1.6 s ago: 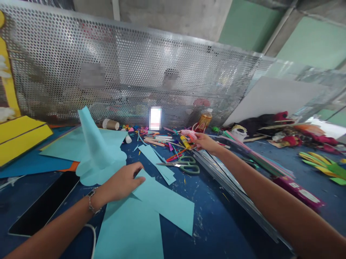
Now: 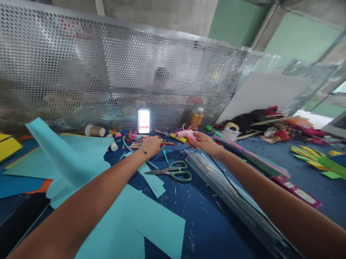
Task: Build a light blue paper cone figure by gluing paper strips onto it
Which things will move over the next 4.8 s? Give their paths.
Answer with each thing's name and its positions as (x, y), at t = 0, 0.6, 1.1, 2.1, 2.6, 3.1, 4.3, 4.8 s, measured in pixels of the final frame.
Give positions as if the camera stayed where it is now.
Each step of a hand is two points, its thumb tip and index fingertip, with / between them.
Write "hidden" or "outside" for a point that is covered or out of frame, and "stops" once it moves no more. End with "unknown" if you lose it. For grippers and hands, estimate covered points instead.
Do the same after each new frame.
pink hot glue gun: (187, 135) (181, 146) stops
wide light blue paper strip: (151, 217) (151, 217) (151, 214) (143, 185) (142, 190) (141, 191) (135, 196) (137, 201)
left hand: (161, 148)/(160, 144) (160, 150)/(157, 152) (133, 230)/(141, 189) (130, 206)/(133, 186) (136, 205)/(138, 181) (137, 218)/(137, 189) unknown
right hand: (189, 143)/(188, 137) (186, 151)/(184, 147) (164, 191)/(160, 179) (151, 197)/(151, 197) (147, 203)/(141, 190) (149, 199)/(148, 195) (128, 250)/(117, 232) outside

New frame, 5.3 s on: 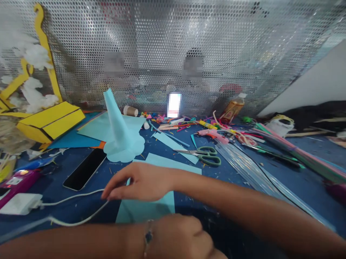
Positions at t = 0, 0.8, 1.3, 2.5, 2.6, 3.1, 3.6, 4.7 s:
wide light blue paper strip: (173, 165) (168, 169) (170, 171) (170, 170) (169, 170) (168, 171) (168, 172) (169, 174)
white charging cable: (100, 201) (111, 177) stops
left hand: (207, 257)/(196, 254) (163, 179)/(164, 159) (162, 182)/(162, 182) (157, 184)/(166, 174) (156, 186)/(166, 174) (154, 190)/(165, 175) (155, 191)/(164, 175) (155, 198)/(158, 181)
right hand: (113, 196)/(105, 200) (181, 182)/(170, 165) (181, 178)/(177, 183) (183, 178)/(177, 175) (184, 178)/(176, 174) (192, 182)/(176, 172) (193, 181)/(176, 172) (201, 188)/(193, 178)

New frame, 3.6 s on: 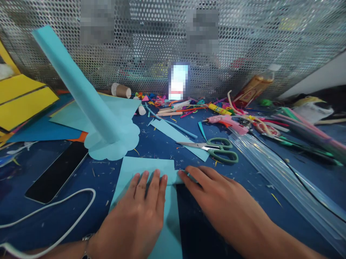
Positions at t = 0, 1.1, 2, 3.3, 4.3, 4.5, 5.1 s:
wide light blue paper strip: (171, 177) (172, 179) (159, 187) (172, 176) (177, 181) (178, 149) (179, 182)
left hand: (153, 199)/(165, 178) (153, 207)/(158, 185) (142, 197)/(139, 203) (173, 225)/(183, 220) unknown
right hand: (204, 188)/(181, 173) (216, 198)/(204, 181) (169, 193)/(171, 193) (192, 192)/(193, 189) (189, 180)/(189, 187) (222, 155)/(219, 163) (188, 180)/(188, 187)

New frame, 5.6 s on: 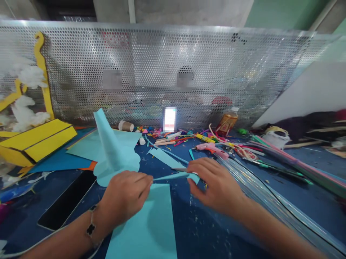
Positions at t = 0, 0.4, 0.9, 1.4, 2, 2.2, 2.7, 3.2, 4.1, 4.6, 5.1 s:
wide light blue paper strip: (170, 177) (169, 193) (169, 193) (177, 167) (171, 192) (172, 187) (166, 166) (166, 185) (169, 208) stops
left hand: (149, 180)/(153, 179) (164, 196)/(168, 198) (161, 194)/(170, 196) (142, 171)/(146, 172) (165, 194)/(165, 202) (160, 189)/(162, 193) (147, 171)/(145, 177) (156, 192)/(156, 183) (145, 208)/(151, 214) (154, 202)/(152, 202) (157, 216)/(158, 217)
right hand: (193, 174)/(190, 173) (172, 196)/(175, 201) (175, 194)/(176, 200) (196, 169)/(192, 172) (176, 193)/(177, 199) (187, 186)/(185, 191) (198, 168)/(193, 164) (179, 188)/(176, 178) (189, 212)/(183, 210) (183, 205)/(178, 201) (180, 211)/(182, 214)

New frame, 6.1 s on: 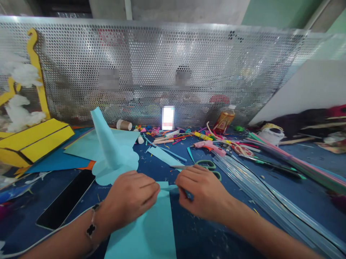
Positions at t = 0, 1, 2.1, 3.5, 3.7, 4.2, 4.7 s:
wide light blue paper strip: (169, 189) (167, 187) (167, 185) (170, 223) (170, 224) (169, 221) (168, 226)
left hand: (159, 189)/(157, 196) (158, 192)/(162, 197) (161, 184)/(164, 171) (159, 199)/(164, 179) (161, 199)/(164, 180) (160, 196)/(162, 180) (162, 198)/(162, 193)
right hand: (183, 188)/(180, 191) (174, 189)/(173, 195) (172, 186)/(168, 181) (173, 184)/(168, 179) (175, 185)/(169, 180) (172, 180)/(164, 173) (172, 184)/(164, 181)

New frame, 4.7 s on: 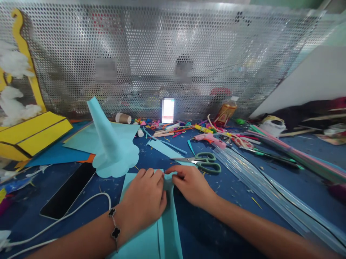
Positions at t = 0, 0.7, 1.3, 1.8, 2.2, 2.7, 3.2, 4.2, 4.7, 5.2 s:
wide light blue paper strip: (169, 214) (168, 215) (170, 208) (168, 208) (171, 201) (171, 198) (169, 193) (169, 186) (167, 182) (167, 180)
left hand: (163, 189)/(163, 184) (164, 188)/(162, 187) (161, 189)/(162, 185) (160, 190)/(162, 183) (162, 193)/(164, 187) (161, 193)/(163, 183) (162, 193)/(163, 187) (162, 194)/(162, 185) (163, 195)/(165, 192) (164, 196)/(165, 193)
right hand: (173, 176)/(164, 173) (175, 183)/(167, 182) (171, 176)/(166, 178) (169, 177)/(166, 175) (172, 177)/(168, 179) (170, 183)/(165, 175) (172, 178)/(165, 178) (169, 179)/(163, 173) (172, 178)/(165, 175) (172, 181)/(164, 178)

